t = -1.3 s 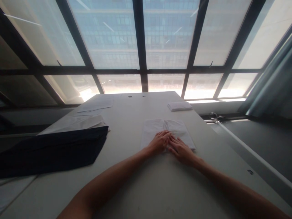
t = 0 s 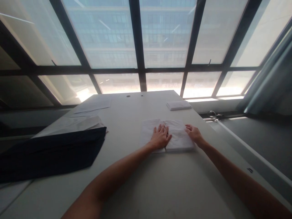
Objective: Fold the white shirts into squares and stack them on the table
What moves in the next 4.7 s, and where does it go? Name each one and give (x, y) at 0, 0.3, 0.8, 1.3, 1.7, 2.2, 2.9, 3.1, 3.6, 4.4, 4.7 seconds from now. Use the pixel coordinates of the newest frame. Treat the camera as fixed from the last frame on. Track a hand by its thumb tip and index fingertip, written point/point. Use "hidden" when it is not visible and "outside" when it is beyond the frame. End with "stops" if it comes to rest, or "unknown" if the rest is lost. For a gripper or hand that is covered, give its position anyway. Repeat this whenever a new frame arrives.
white folded shirt: (167, 134) (167, 135) (163, 132) (153, 138) (150, 141) (152, 140) (148, 141) (149, 138) (156, 136) (154, 134) (156, 136)
left hand: (172, 135)/(168, 126) (170, 136)/(166, 128) (165, 143)/(164, 132) (158, 158)/(160, 148) (155, 179)/(163, 175) (146, 145)/(146, 135) (152, 128)/(154, 123) (150, 125)/(152, 121) (141, 132)/(139, 135) (147, 126)/(147, 122) (139, 128)/(141, 126)
right hand: (185, 129)/(184, 125) (183, 131)/(179, 131) (171, 124)/(169, 122) (148, 128)/(149, 127) (142, 130)/(141, 133) (148, 130)/(149, 124) (147, 132)/(148, 124) (138, 154)/(139, 139) (169, 129)/(164, 129) (159, 129)/(164, 124) (169, 127)/(170, 124)

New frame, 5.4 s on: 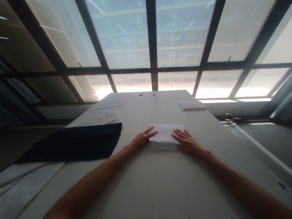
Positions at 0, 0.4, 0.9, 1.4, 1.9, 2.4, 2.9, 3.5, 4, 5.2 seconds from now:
white folded shirt: (166, 134) (166, 134) (165, 134) (167, 135) (165, 134) (168, 134) (169, 134) (167, 134) (166, 133) (183, 126)
left hand: (147, 138)/(157, 132) (149, 136)/(157, 132) (149, 133)/(155, 129) (154, 129)/(160, 124) (160, 128)/(160, 123) (148, 126)/(148, 123) (150, 140)/(151, 134) (150, 138)/(151, 133) (148, 138)/(151, 133) (167, 133)/(166, 135)
right hand: (179, 145)/(172, 135) (183, 142)/(170, 136) (183, 143)/(168, 138) (174, 133)/(168, 129) (168, 129)/(172, 124) (191, 128)/(190, 126) (186, 133)/(186, 134) (179, 135)/(177, 130) (179, 136)/(178, 131) (199, 130)/(196, 122)

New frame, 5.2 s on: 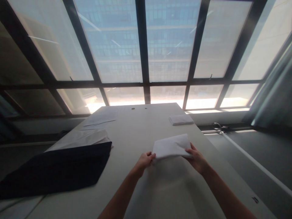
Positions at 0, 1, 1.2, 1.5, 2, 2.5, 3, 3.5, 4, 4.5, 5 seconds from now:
white folded shirt: (172, 147) (184, 115) (183, 115) (183, 117) stops
left hand: (157, 154)/(157, 155) (176, 118)/(175, 117) (175, 118)/(175, 119) (175, 119)/(175, 121) (171, 121)/(172, 123) (162, 130)/(162, 126) (151, 136)/(153, 133) (154, 137)/(156, 134) (155, 138)/(158, 136) stops
right hand: (186, 151)/(184, 142) (192, 113)/(193, 111) unknown

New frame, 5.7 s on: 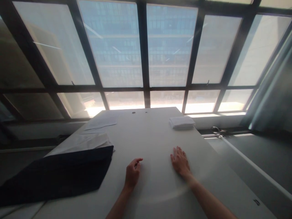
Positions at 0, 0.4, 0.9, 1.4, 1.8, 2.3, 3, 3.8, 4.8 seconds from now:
navy button-up shirt: (59, 174) (59, 174) (59, 174) (59, 174) (59, 174) (59, 174) (58, 175) (58, 175) (66, 180)
left hand: (140, 162)/(143, 159) (140, 164)/(145, 162) (130, 169)/(135, 167) (123, 175)/(128, 173) (120, 174)/(125, 171) (101, 175)/(98, 168) (98, 178)/(99, 171) (99, 171)/(102, 166) (72, 193)/(79, 185)
right hand: (171, 154)/(174, 147) (175, 157)/(177, 151) (176, 158)/(178, 152) (178, 159)/(179, 153) (178, 159)/(179, 153) (178, 159)/(178, 154) (178, 159)/(178, 153) (177, 160)/(177, 153) (102, 162)/(101, 166)

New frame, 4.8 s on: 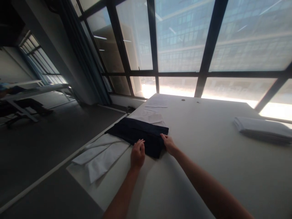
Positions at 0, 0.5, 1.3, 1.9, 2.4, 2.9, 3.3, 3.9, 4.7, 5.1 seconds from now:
navy button-up shirt: (137, 134) (138, 130) (176, 139) (175, 137) (179, 142) (183, 145) (183, 146) (187, 146) (203, 152) (201, 151)
left hand: (144, 145)/(146, 141) (130, 146)/(125, 140) (130, 144)/(126, 137) (150, 144)/(151, 139) (165, 157)/(165, 155) (158, 148)/(163, 141) (157, 150)/(163, 142) (170, 158)/(168, 147) (187, 163)/(191, 153) (189, 157)/(191, 149)
right hand: (161, 133)/(158, 135) (161, 126)/(160, 124) (226, 146)/(224, 143) (204, 158)/(203, 149) (228, 151)/(224, 144) (208, 168)/(205, 156) (203, 166)/(202, 155) (207, 164)/(207, 154) (214, 161)/(212, 150) (217, 155)/(215, 148)

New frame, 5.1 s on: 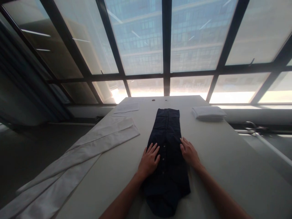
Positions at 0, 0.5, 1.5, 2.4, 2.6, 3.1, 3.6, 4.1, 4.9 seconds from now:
left hand: (159, 155)/(161, 146) (154, 155)/(158, 150) (155, 157)/(159, 151) (155, 160)/(160, 154) (155, 161)/(160, 155) (157, 159)/(162, 153) stops
right hand: (181, 145)/(180, 139) (183, 149)/(180, 143) (183, 149)/(182, 143) (184, 153)/(182, 146) (185, 154)/(182, 146) (184, 154)/(181, 146) (185, 152)/(183, 145) (185, 149)/(183, 144) (191, 149)/(188, 144)

